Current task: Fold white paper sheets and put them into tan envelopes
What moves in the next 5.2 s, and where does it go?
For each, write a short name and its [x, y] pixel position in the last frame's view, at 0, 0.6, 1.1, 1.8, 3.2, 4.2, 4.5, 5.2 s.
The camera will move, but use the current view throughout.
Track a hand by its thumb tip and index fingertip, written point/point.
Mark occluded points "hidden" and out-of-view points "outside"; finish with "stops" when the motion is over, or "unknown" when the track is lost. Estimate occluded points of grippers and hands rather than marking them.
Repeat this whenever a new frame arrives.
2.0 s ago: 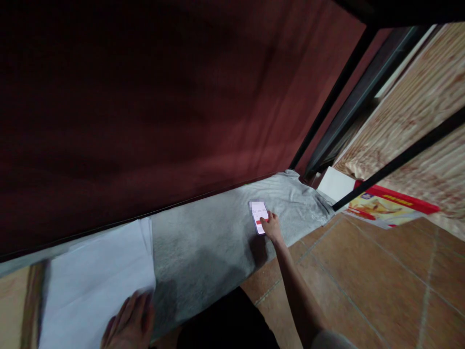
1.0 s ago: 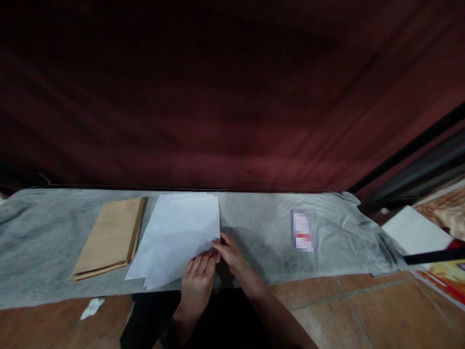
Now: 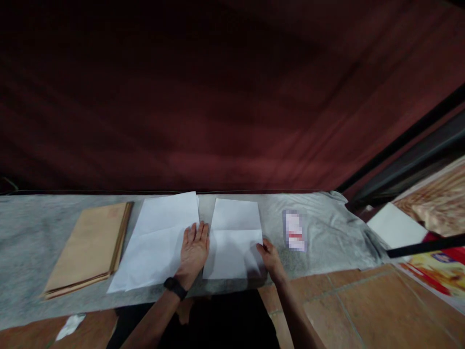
white paper sheet: [235, 237] [236, 237] [238, 236] [249, 227] [229, 251] [232, 246] [232, 246] [234, 235]
left hand: [205, 240]/[207, 226] [222, 241]/[220, 226] [218, 226]/[213, 220] [215, 225]/[217, 223] [197, 296]/[226, 279] [211, 290]/[229, 277] [204, 289]/[223, 275] [214, 250]/[213, 254]
right hand: [256, 243]/[256, 246] [259, 241]/[263, 229] [257, 231]/[256, 231] [273, 228]/[269, 220] [264, 285]/[252, 270] [259, 291]/[249, 269] [262, 287]/[251, 270] [260, 249]/[258, 252]

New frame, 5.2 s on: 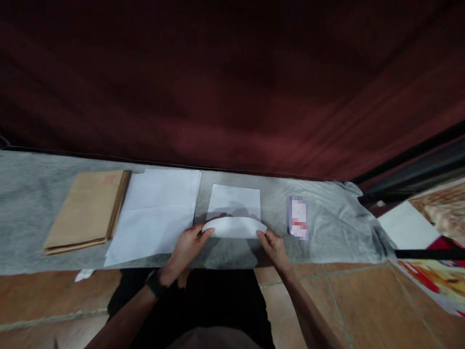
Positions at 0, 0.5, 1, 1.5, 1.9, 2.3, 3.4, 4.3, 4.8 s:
white paper sheet: [234, 215] [235, 209] [237, 205] [236, 204] [234, 203] [234, 204] [235, 203] [236, 204] [232, 203]
left hand: [212, 229]/[210, 231] [218, 215]/[216, 215] [215, 204]/[213, 210] [215, 202]/[211, 205] [217, 203]/[214, 196] [231, 209]/[236, 196] [231, 208]/[233, 195] [227, 202]/[225, 189] [222, 202]/[217, 188]
right hand: [259, 233]/[256, 235] [258, 218]/[258, 225] [259, 208]/[261, 211] [259, 205]/[261, 208] [238, 206]/[242, 194] [237, 210]/[239, 197] [235, 202]/[237, 192] [248, 202]/[255, 192] [234, 205]/[241, 194]

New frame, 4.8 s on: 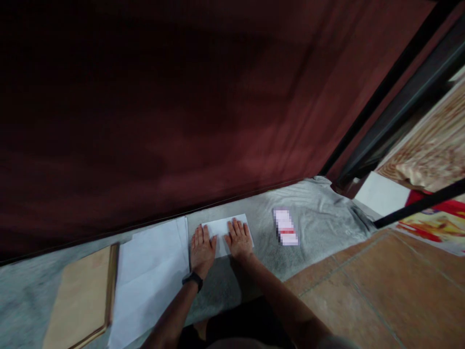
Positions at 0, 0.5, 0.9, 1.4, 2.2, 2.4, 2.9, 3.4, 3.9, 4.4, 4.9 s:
left hand: [214, 239]/[205, 228] [209, 237]/[204, 228] [210, 247]/[214, 229] [217, 252]/[224, 239] [208, 256]/[211, 239] [208, 256]/[209, 239] [209, 250]/[206, 236] [224, 242]/[217, 229] [218, 244]/[213, 232] [216, 246]/[208, 234] [231, 262]/[227, 246]
right hand: [226, 237]/[229, 224] [230, 237]/[234, 223] [231, 238]/[234, 224] [233, 239]/[235, 225] [229, 249]/[227, 235] [230, 247]/[231, 233] [241, 245]/[244, 231] [242, 246]/[245, 231] [223, 241]/[224, 228] [247, 236]/[251, 223] [248, 238]/[248, 231]

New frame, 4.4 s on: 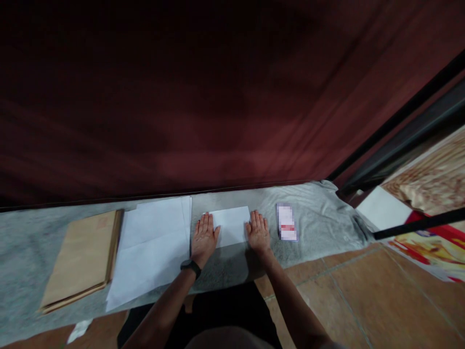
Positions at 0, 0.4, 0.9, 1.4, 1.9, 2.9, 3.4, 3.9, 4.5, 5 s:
white paper sheet: [232, 226] [228, 225] [229, 232] [229, 237] [229, 237] [223, 240] [226, 240] [227, 242] [227, 222] [227, 245]
left hand: [217, 229]/[211, 216] [230, 245]/[228, 230] [222, 255]/[228, 238] [215, 256]/[228, 242] [211, 251]/[209, 239] [208, 249]/[206, 235] [223, 253]/[214, 237] [212, 240]/[208, 230] [213, 230]/[215, 223] [205, 263]/[222, 253]
right hand: [248, 224]/[253, 213] [249, 226]/[249, 220] [241, 245]/[239, 244] [229, 259]/[231, 257] [234, 258]/[233, 258] [232, 253]/[229, 238] [241, 250]/[240, 234] [243, 244]/[243, 232] [246, 228]/[244, 227] [250, 248]/[240, 244]

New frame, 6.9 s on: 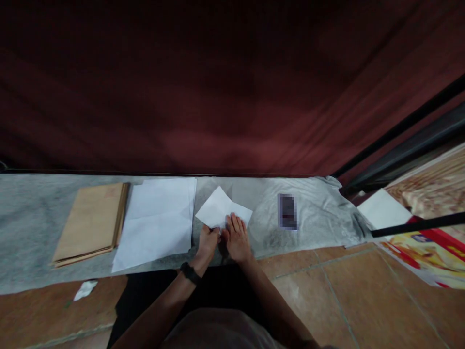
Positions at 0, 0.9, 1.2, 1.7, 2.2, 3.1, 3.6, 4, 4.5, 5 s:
white paper sheet: [222, 211] [222, 224] stops
right hand: [225, 230]/[227, 217] [231, 231]/[234, 215] [225, 233]/[225, 217] [241, 227]/[246, 215] [226, 229]/[230, 213] [246, 229]/[252, 217] [229, 232]/[230, 220] [239, 233]/[244, 220] stops

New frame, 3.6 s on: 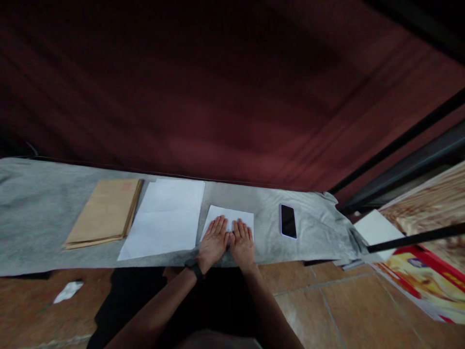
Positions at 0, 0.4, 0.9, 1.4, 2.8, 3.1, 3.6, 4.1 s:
left hand: [226, 235]/[227, 221] [224, 242]/[222, 227] [220, 248]/[220, 233] [219, 267]/[226, 252] [226, 225]/[231, 213] [226, 224]/[228, 210] [222, 225]/[217, 210] [224, 233]/[228, 219]
right hand: [232, 235]/[234, 223] [242, 237]/[247, 224] [245, 238]/[250, 226] [244, 237]/[249, 226] [231, 220]/[232, 212] [233, 224]/[237, 214] [248, 230]/[254, 220] [228, 235]/[230, 222]

